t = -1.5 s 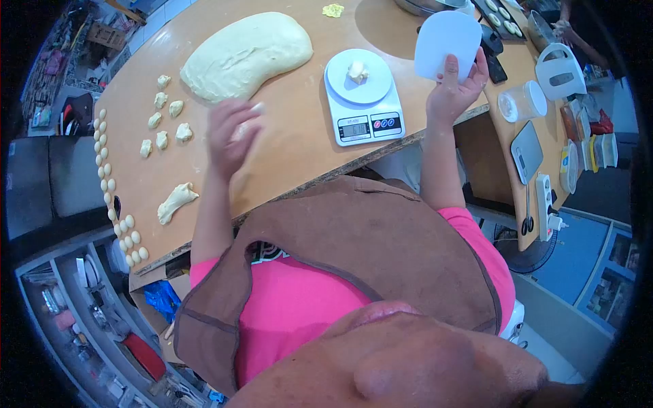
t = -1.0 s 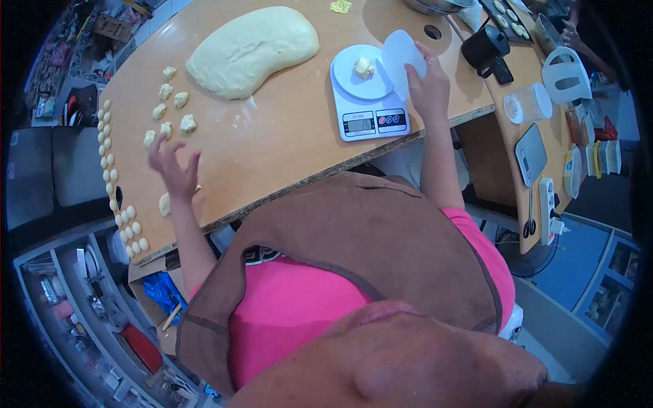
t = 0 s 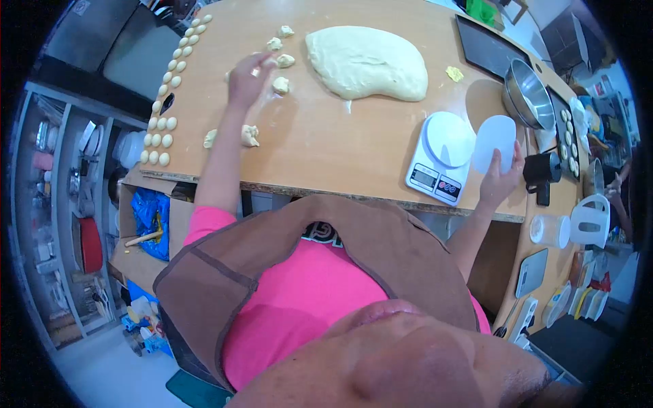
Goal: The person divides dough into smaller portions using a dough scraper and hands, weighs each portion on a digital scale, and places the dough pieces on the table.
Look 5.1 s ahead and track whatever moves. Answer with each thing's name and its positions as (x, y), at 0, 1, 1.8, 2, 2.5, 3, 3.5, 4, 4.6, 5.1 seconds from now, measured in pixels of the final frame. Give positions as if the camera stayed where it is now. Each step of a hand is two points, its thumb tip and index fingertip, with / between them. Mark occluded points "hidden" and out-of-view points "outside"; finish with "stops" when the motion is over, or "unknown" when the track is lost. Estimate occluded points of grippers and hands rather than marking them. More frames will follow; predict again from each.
white plastic dough scraper: (494, 143) (238, 122) (229, 118) (246, 122) (245, 108) (266, 99) (278, 115) (390, 93) (510, 149) (513, 164)
strip of dough: (243, 136) (230, 134) (219, 136) (230, 139) (226, 136) (233, 133) (223, 139) stops
small dough piece: (256, 71) (250, 45) stops
small dough piece: hidden hidden hidden (241, 137) (249, 129) (249, 129) (256, 125) (289, 115) (455, 134) (456, 139)
left hand: (273, 62)/(269, 51) (242, 144)/(238, 127) (235, 148)/(231, 133) (240, 148)/(223, 125) (252, 143)/(243, 122) (245, 134)/(238, 126) (251, 134)/(245, 124) (288, 118)/(286, 100) (450, 136)/(459, 115) (399, 90)/(395, 55)
right hand: (498, 148)/(514, 139) (248, 128)/(240, 96) (239, 134)/(226, 102) (255, 135)/(249, 102) (254, 104)/(249, 85) (273, 95)/(269, 74) (283, 110)/(288, 89) (398, 95)/(413, 76) (515, 156)/(532, 153) (514, 169)/(532, 169)

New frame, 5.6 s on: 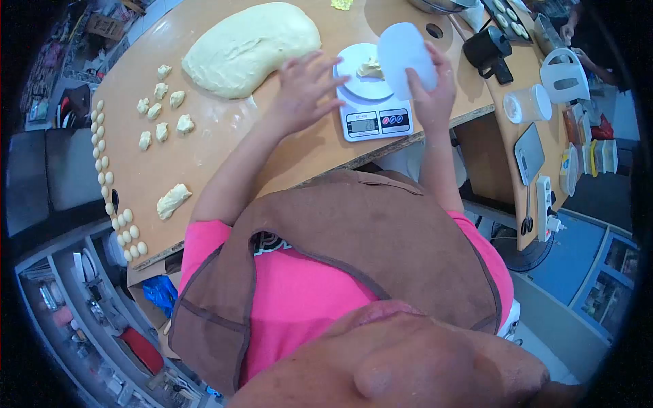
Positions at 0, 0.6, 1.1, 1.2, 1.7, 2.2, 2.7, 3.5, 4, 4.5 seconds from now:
white plastic dough scraper: (405, 59) (362, 51) (454, 56) (433, 54) (405, 56) (401, 58) (402, 58) (391, 47) (403, 54) (291, 111)
strip of dough: (173, 200) (173, 200) (173, 200) (173, 200) (173, 200) (173, 200) (174, 199) (175, 198) (177, 132) (259, 140)
small dough piece: (370, 69) (370, 69) (370, 69) (370, 69) (370, 69) (265, 37) (175, 48) stops
left hand: (340, 98)/(343, 71) (361, 112)/(360, 73) (187, 171)/(182, 174) (188, 183)/(182, 187) (340, 87)/(340, 50) (259, 35)/(258, 22) (175, 41)/(159, 31) (169, 210)/(162, 201) (169, 138)/(162, 104) (243, 158)/(219, 134)
right hand: (409, 67)/(428, 41) (374, 59)/(369, 32) (457, 61)/(480, 53) (440, 56)/(459, 43) (413, 61)/(417, 35) (409, 61)/(414, 34) (410, 63)/(417, 36) (397, 53)/(407, 23) (409, 58)/(424, 30) (304, 115)/(295, 81)

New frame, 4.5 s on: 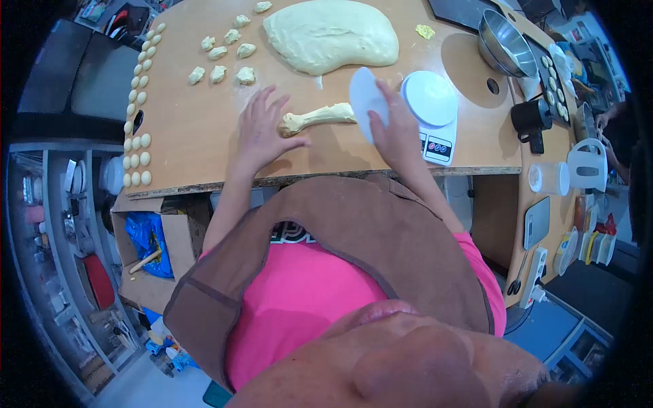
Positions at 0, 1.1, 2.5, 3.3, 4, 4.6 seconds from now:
white plastic dough scraper: (366, 102) (343, 86) (465, 80) (331, 121) (504, 114) (491, 98)
strip of dough: (318, 117) (330, 115) (335, 110) (299, 123) (325, 117) (325, 117)
left hand: (295, 127)/(284, 95) (342, 124)/(336, 94) (333, 126)/(338, 116) (331, 145)/(341, 137) (435, 123)/(444, 98) (302, 109)/(299, 82)
right hand: (375, 110)/(381, 78) (356, 90)/(354, 62) (471, 92)/(496, 81) (351, 117)/(329, 104) (506, 127)/(526, 118) (493, 110)/(513, 100)

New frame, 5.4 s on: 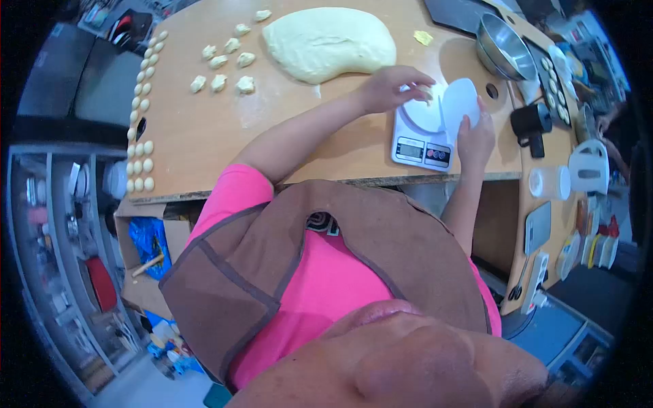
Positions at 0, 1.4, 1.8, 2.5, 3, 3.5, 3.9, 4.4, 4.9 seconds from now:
white plastic dough scraper: (460, 105) hidden (320, 96) (491, 99) (511, 128) (480, 108) (449, 101) (424, 86) (503, 98)
small dough piece: (425, 93) (218, 30) stops
small dough piece: hidden hidden (315, 126) (403, 92) (438, 105) stops
left hand: (421, 95)/(430, 84) (302, 138)/(295, 124) (313, 138)/(294, 102) (404, 99)/(404, 71) (406, 80)/(413, 44) (371, 84)/(377, 60) (411, 139)/(426, 109) (411, 144)/(423, 109) (355, 109)/(355, 95)
right hand: (467, 114)/(479, 94) (303, 119)/(298, 88) (336, 92)/(323, 73) (495, 108)/(513, 99) (515, 136)/(531, 135) (485, 115)/(501, 105) (457, 109)/(466, 91) (437, 100)/(435, 78) (501, 107)/(523, 103)

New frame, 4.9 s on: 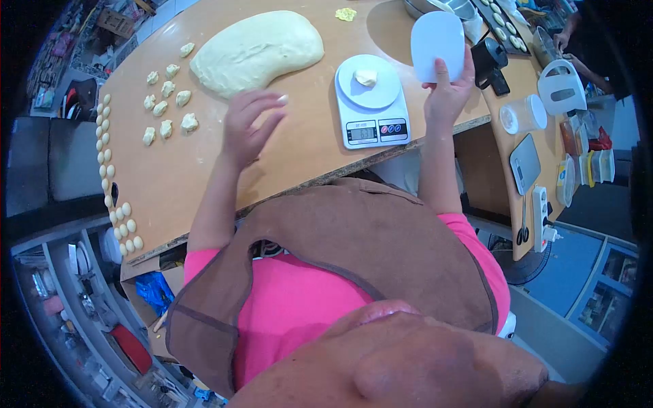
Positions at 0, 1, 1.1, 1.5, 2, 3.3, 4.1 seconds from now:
white plastic dough scraper: (438, 46) (401, 73) (401, 74) (429, 59) (250, 137) (226, 125) (443, 67)
strip of dough: (249, 154) (249, 154) (249, 154) (249, 154) (245, 155) (231, 167) hidden
small dough piece: (365, 78) (357, 62) (356, 60) (154, 155) stops
small dough piece: hidden hidden hidden hidden hidden (235, 160) (369, 73)
left hand: (284, 113)/(280, 100) (375, 80)/(372, 70) (358, 63)/(356, 47) (153, 148)/(145, 145) (242, 169)/(233, 147) (250, 167)/(228, 147) (369, 77)/(373, 58)
right hand: (438, 56)/(462, 44) (408, 84)/(420, 57) (408, 84)/(419, 58) (421, 67)/(446, 53) (258, 151)/(269, 137) (239, 120)/(224, 102) (449, 77)/(469, 64)

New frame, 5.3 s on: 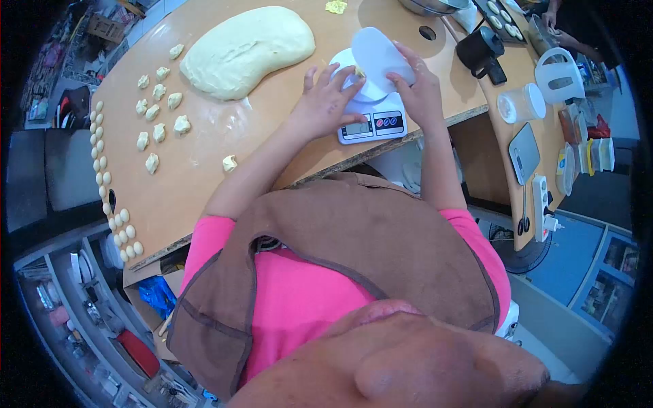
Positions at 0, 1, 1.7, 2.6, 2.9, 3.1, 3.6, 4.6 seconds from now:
white plastic dough scraper: (381, 58) (425, 39) (414, 66) (427, 75) (404, 75) (400, 77) (399, 75) (191, 44)
small dough piece: (359, 73) (359, 73) (359, 73) (362, 70) (363, 69) (356, 50) (256, 69) (118, 139)
left hand: (361, 117)/(363, 78) (264, 101)/(257, 93) (236, 143)/(223, 139) (373, 62)/(373, 58) (356, 73)/(358, 63) (359, 56)/(358, 44) (130, 93)/(128, 88) (201, 50)/(194, 57)
right hand: (390, 69)/(396, 44) (427, 50)/(449, 32) (419, 72)/(430, 49) (431, 83)/(446, 63) (412, 82)/(423, 57) (406, 83)/(414, 57) (406, 82)/(415, 56) (196, 42)/(192, 22)

